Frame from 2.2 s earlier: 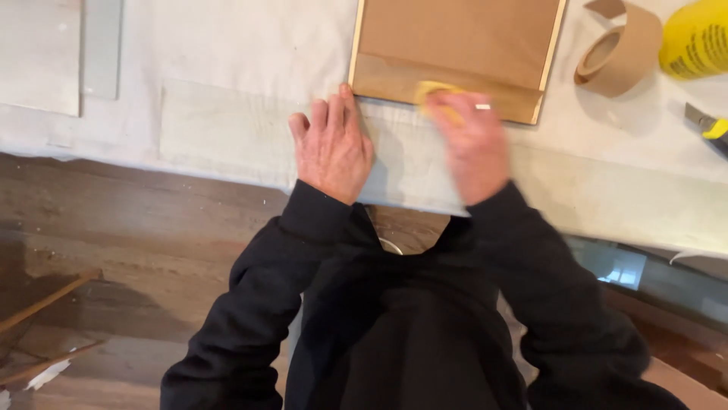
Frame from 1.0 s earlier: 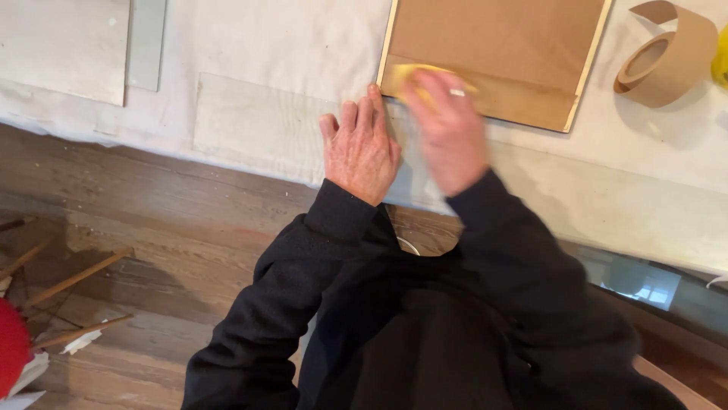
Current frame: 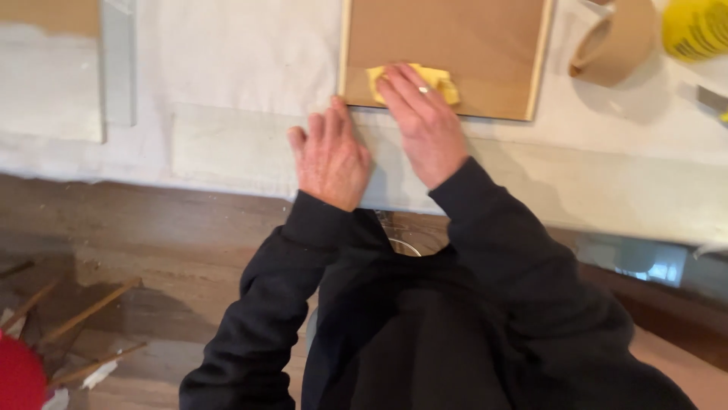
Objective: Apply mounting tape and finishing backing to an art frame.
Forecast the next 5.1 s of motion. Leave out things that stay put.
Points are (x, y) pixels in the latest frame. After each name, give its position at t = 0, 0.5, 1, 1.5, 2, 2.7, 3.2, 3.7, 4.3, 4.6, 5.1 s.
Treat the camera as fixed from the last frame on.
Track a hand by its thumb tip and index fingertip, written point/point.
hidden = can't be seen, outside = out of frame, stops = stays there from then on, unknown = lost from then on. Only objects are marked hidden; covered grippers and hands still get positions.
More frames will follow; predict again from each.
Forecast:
wooden picture frame with brown backing: (444, 48) (444, 48) (444, 48) (444, 48) (444, 48) (444, 48) (444, 48) (444, 48) (444, 48) (444, 48) (436, 20)
yellow cloth: (414, 84) (365, 75) (380, 48) (376, 94) (384, 85) (562, 114) (498, 114) (399, 109) (597, 133) (654, 136) (666, 134)
left hand: (355, 149)/(336, 99) (354, 145)/(334, 102) (358, 150)/(335, 106) (353, 147)/(335, 107) (353, 151)/(337, 110) (351, 150)/(332, 105) (346, 150)/(328, 103) (348, 149)/(332, 110) (350, 145)/(333, 97) (352, 145)/(337, 107) (426, 123)/(429, 117)
right hand: (395, 112)/(371, 80) (370, 101)/(347, 76) (395, 74)/(365, 48) (363, 118)/(340, 88) (371, 110)/(351, 82) (544, 135)/(529, 104) (486, 143)/(470, 112) (396, 138)/(373, 104) (588, 153)/(569, 127) (660, 153)/(682, 114) outside

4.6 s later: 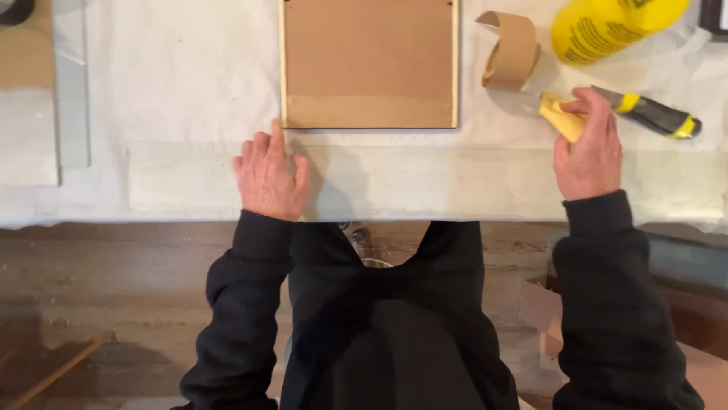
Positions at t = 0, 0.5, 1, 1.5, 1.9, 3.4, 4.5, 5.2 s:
wooden picture frame with brown backing: (369, 57) (360, 36) outside outside (373, 30) (355, 56) stops
roll of brown paper tape: (510, 52) (510, 52) (510, 52) (510, 52) (510, 52) (523, 70) (397, 88) (413, 65)
left hand: (301, 156)/(282, 123) (363, 127)/(368, 122) (362, 118)/(351, 104) outside outside (526, 95)/(491, 42) (266, 97)/(253, 76) (282, 116)/(270, 92)
right hand: (571, 131)/(579, 95) outside outside (379, 151)/(393, 98) (389, 132)/(379, 111) (523, 135)/(544, 84) (390, 119)/(406, 69) (420, 91)/(431, 61)

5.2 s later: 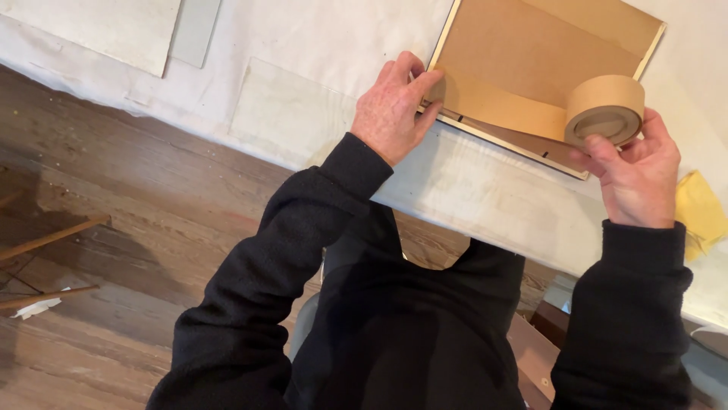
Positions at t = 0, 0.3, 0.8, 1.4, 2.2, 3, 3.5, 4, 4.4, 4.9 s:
roll of brown paper tape: (604, 112) (608, 111) (597, 122) (596, 134) (585, 136) (645, 169) (641, 176) (643, 175) (645, 192) (645, 192)
left hand: (435, 106)/(438, 76) (431, 104)/(436, 79) (433, 110)/(437, 95) (437, 112)/(440, 99) (436, 109)/(438, 96) (438, 113)/(444, 103) stops
right hand: (592, 140)/(615, 113) (598, 138)/(622, 111) (587, 149)/(612, 116) (581, 159)/(609, 127) (571, 163)/(604, 123) (629, 192)/(668, 159) (627, 197)/(667, 167) (633, 197)/(684, 156) (489, 129)/(490, 122) (586, 170)/(589, 169)

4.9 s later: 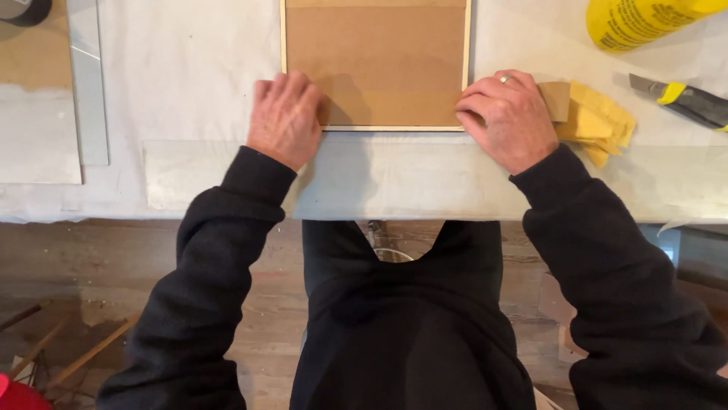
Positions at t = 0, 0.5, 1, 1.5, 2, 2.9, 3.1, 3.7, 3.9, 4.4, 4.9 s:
roll of brown paper tape: (552, 101) (552, 101) (552, 101) (552, 101) (552, 101) (552, 101) (552, 101) (552, 101) (552, 101) (532, 103) (549, 95)
left hand: (311, 113)/(309, 105) (419, 128)/(430, 116) (426, 132)/(440, 111) (435, 144)/(437, 113) (439, 148)/(438, 112) (439, 149)/(439, 110) (439, 149)/(438, 110) (439, 148)/(437, 112) (440, 138)/(441, 112) (454, 126)/(461, 90) (484, 175)/(478, 137)
right hand: (462, 114)/(465, 112) (463, 117)/(464, 113) (467, 96)/(476, 89) (470, 100)/(487, 89) (468, 96)/(483, 94) (469, 96)/(484, 94) (469, 94)/(482, 93) (463, 98)/(478, 93) (467, 82)/(483, 79) (519, 110)/(565, 73) (538, 85)/(546, 61)

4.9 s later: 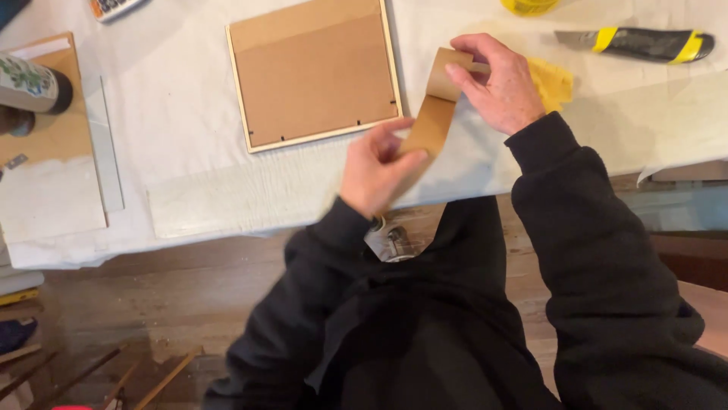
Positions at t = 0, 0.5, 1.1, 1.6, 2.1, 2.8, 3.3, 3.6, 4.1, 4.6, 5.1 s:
roll of brown paper tape: (450, 74) (431, 42) stops
left hand: (424, 159)/(416, 128) (428, 176)/(413, 136) (427, 158)/(422, 129) (431, 138)/(427, 125) (436, 128)/(427, 115) (438, 130)/(428, 110) (435, 128)/(430, 110) (435, 127)/(430, 111) (425, 122)/(418, 105) stops
right hand: (453, 68)/(458, 45) (438, 150)/(437, 119) (432, 155)/(435, 130) (441, 133)/(440, 121) (448, 111)/(445, 109) (442, 101)/(442, 102) (445, 102)/(443, 102) (443, 97)/(442, 99) (447, 106)/(447, 97) (457, 105)/(452, 97) (460, 97)/(455, 96)

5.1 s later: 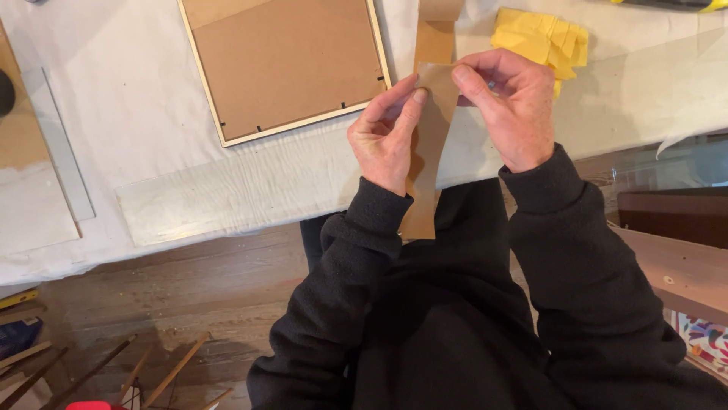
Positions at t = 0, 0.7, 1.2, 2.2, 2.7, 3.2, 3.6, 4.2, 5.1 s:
left hand: (420, 99)/(411, 79) (426, 102)/(419, 82) (427, 103)/(419, 85) (415, 100)/(410, 87) (440, 90)/(431, 86) (408, 98)/(404, 86) (428, 103)/(426, 97) (432, 103)/(427, 99) (401, 96)/(398, 78)
right hand: (463, 72)/(457, 70) (471, 70)/(459, 65) (446, 71)/(442, 66) (459, 83)/(459, 78) (455, 90)/(451, 82) (454, 95)/(455, 88) (448, 100)/(448, 84) (492, 89)/(491, 90) (457, 100)/(462, 92)

